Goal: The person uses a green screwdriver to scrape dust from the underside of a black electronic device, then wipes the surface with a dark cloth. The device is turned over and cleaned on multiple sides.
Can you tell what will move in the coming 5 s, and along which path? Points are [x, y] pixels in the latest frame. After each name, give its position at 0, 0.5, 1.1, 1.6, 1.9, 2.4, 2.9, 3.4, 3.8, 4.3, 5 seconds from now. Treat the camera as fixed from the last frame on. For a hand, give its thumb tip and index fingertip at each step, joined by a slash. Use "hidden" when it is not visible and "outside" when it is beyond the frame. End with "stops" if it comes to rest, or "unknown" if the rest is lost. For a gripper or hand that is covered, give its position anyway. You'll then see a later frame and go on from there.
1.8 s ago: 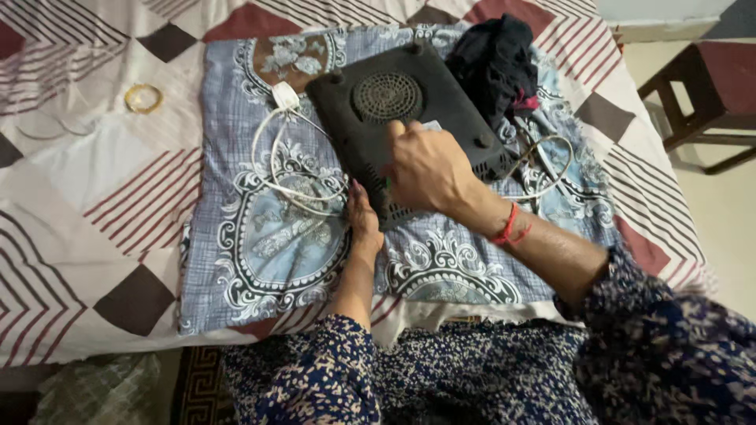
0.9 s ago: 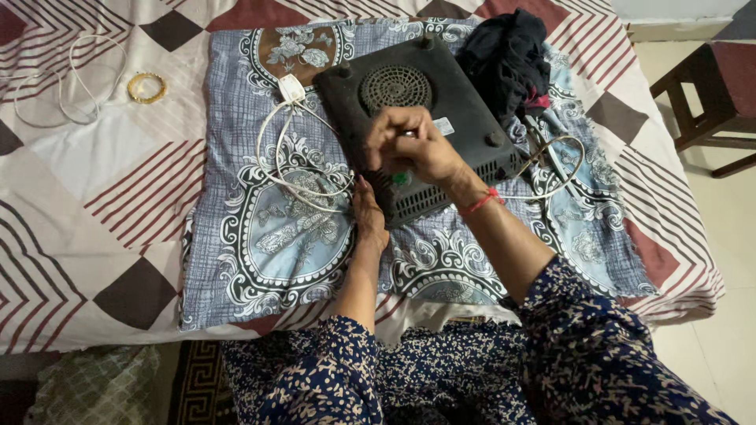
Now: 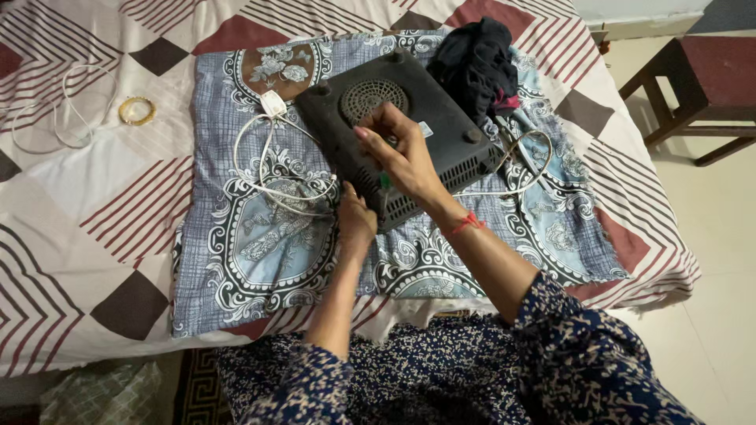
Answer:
green-handled screwdriver: [385, 177] [389, 174] [393, 171] [395, 169] [393, 179] [390, 173] [394, 171] [399, 170] [397, 185] [450, 188] [508, 191]
left hand: [364, 198]/[347, 180] [405, 218]/[400, 167] [403, 200]/[400, 177] [421, 178]/[401, 146] [421, 177]/[400, 134] [407, 165]/[405, 163] [409, 161]/[409, 137] [429, 186]/[432, 167] [421, 191]/[419, 169] [417, 195]/[419, 162] [423, 222]/[387, 160]
right hand: [363, 130]/[370, 130] [374, 129]/[360, 131] [387, 124]/[382, 132] [366, 139]/[356, 145] [365, 116]/[367, 137] [355, 116]/[361, 137] [379, 116]/[384, 133] [365, 145]/[362, 150] [363, 123]/[369, 147] [378, 115]/[377, 137] [545, 140]/[545, 146]

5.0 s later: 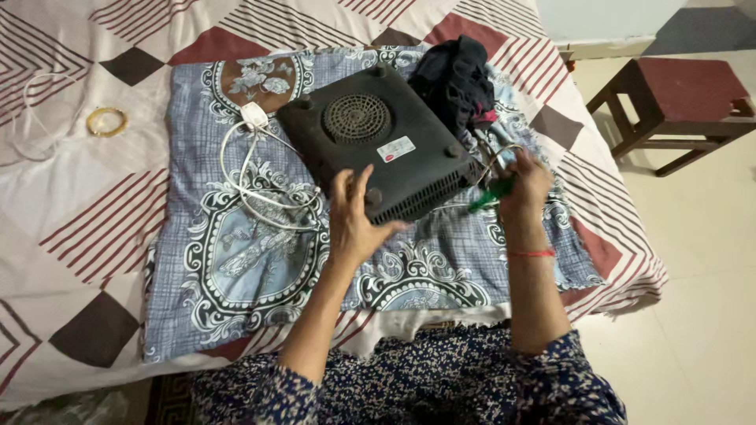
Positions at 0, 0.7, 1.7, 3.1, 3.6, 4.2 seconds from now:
black induction cooktop: [377, 143] [382, 134] [405, 121] [381, 136] stops
green-handled screwdriver: [488, 197] [496, 199] [496, 199] [481, 191] [398, 183] [393, 182]
left hand: [406, 229]/[369, 168] [399, 193]/[337, 177] [350, 109]/[303, 100] [409, 232]/[384, 183] [397, 207]/[395, 188] [400, 200]/[401, 195]
right hand: [520, 149]/[520, 154] [456, 121]/[465, 142] [456, 165]/[466, 188] [497, 161]/[507, 166] [401, 162]/[406, 133] [394, 167]/[400, 140]

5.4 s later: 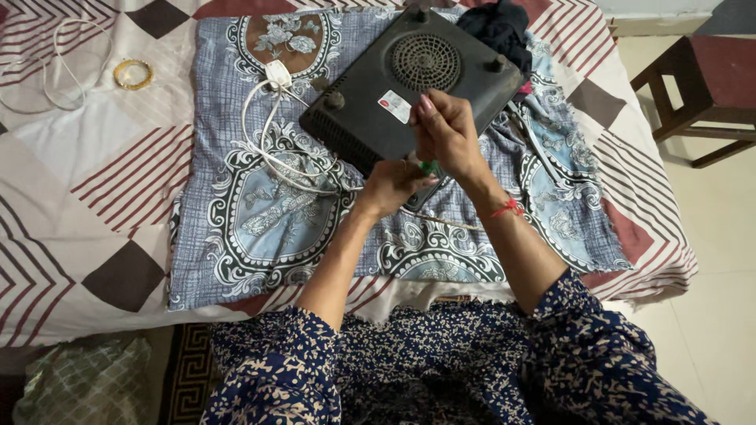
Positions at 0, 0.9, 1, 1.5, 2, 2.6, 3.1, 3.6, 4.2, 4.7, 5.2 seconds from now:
green-handled screwdriver: [428, 165] [436, 154] [438, 151] [427, 167] [431, 161] [437, 153] [435, 159] [434, 157] [431, 161] [428, 164] [438, 149]
left hand: [433, 182]/[428, 178] [442, 173]/[429, 165] [446, 175]/[432, 166] [416, 200]/[420, 156] [412, 207]/[422, 152] [411, 205]/[426, 151] [410, 207]/[425, 148] [410, 207]/[431, 146] [413, 208]/[429, 142] [412, 205]/[420, 159] [444, 153]/[446, 139]
right hand: [423, 99]/[415, 125] [422, 95]/[412, 113] [416, 106]/[407, 118] [416, 95]/[412, 117] [413, 120]/[426, 114] [421, 138]/[449, 124] [419, 152]/[446, 133] [431, 160]/[442, 134] [427, 170]/[413, 147] [423, 153]/[448, 136] [437, 144]/[453, 123]

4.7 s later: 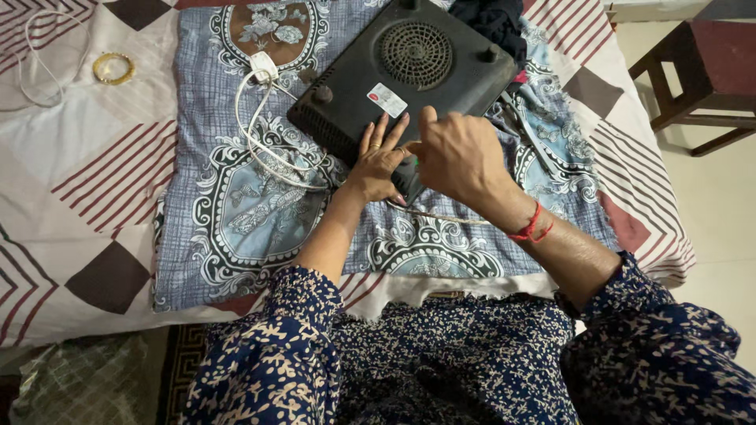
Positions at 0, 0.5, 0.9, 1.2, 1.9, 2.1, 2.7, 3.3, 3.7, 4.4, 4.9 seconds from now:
green-handled screwdriver: [417, 162] [427, 147] [434, 136] [438, 140] hidden hidden hidden hidden hidden hidden [433, 158]
left hand: [404, 203]/[411, 157] [434, 151]/[436, 136] [459, 152]/[448, 114] [455, 156]/[441, 136] [467, 147]/[453, 119] [460, 142]/[448, 108] [461, 158]/[459, 130] [455, 161]/[452, 127] [458, 153]/[448, 112] [458, 171]/[449, 159] [459, 175]/[449, 116]
right hand: [413, 150]/[437, 133] [426, 141]/[443, 120] [422, 125]/[448, 106] [403, 103]/[412, 121] [444, 71]/[437, 98] [430, 74]/[426, 98] [420, 95]/[418, 121] [437, 81]/[424, 104] [452, 79]/[438, 98] [402, 94]/[401, 119] [428, 78]/[418, 100]

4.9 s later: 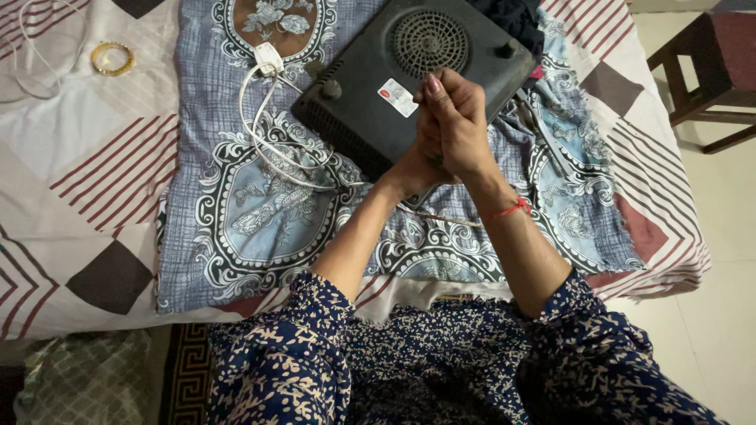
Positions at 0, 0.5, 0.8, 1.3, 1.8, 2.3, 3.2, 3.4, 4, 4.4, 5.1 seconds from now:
black induction cooktop: [415, 89] [415, 89] [415, 89] [415, 89] [415, 89] [403, 92] [412, 104] [405, 118] [396, 117] stops
green-handled screwdriver: [437, 158] [461, 151] [477, 146] [506, 137] [531, 172] [532, 169] [545, 166] [545, 165] [527, 120] [496, 124] [481, 119]
left hand: [464, 175]/[454, 115] [454, 165]/[465, 144] [454, 154]/[458, 136] [437, 158]/[422, 121] [419, 158]/[397, 119] [469, 163]/[450, 120] [452, 156]/[454, 116] [448, 168]/[447, 133] [443, 189]/[442, 111] stops
right hand: [434, 76]/[423, 99] [461, 76]/[447, 93] [467, 72]/[453, 94] [581, 59]/[569, 71] [469, 193]/[480, 193] [482, 180]/[491, 169] [503, 166]/[504, 175] [505, 164]/[506, 174] [603, 48]/[551, 77] [566, 39]/[515, 76] [473, 67]/[493, 70]

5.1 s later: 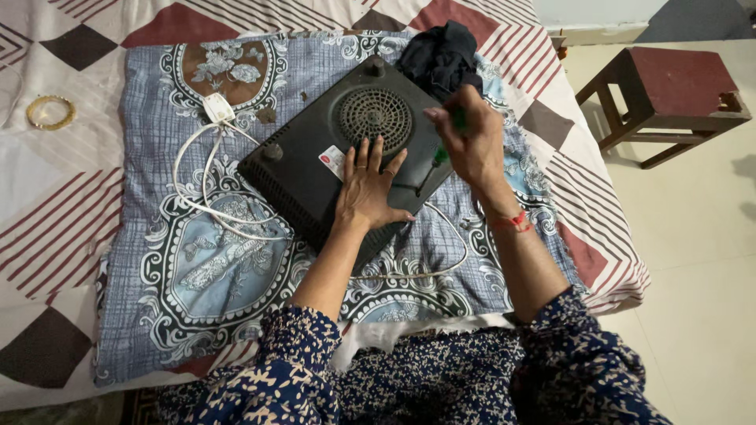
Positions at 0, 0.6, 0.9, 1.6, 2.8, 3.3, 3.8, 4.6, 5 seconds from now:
green-handled screwdriver: [442, 155] [427, 158] stops
left hand: [411, 218]/[403, 147] [410, 217]/[403, 148] [423, 206]/[409, 156] [431, 175]/[422, 171] [432, 175]/[426, 163] [433, 175]/[428, 165] [432, 176]/[428, 166] [435, 179]/[433, 170] [434, 177]/[434, 168]
right hand: [431, 108]/[449, 110] [413, 135]/[414, 131] [424, 121]/[432, 125] [420, 150]/[412, 143] [427, 143]/[409, 112] [431, 140]/[421, 128] [433, 129]/[441, 117] [433, 149]/[415, 136] [436, 147]/[426, 134]

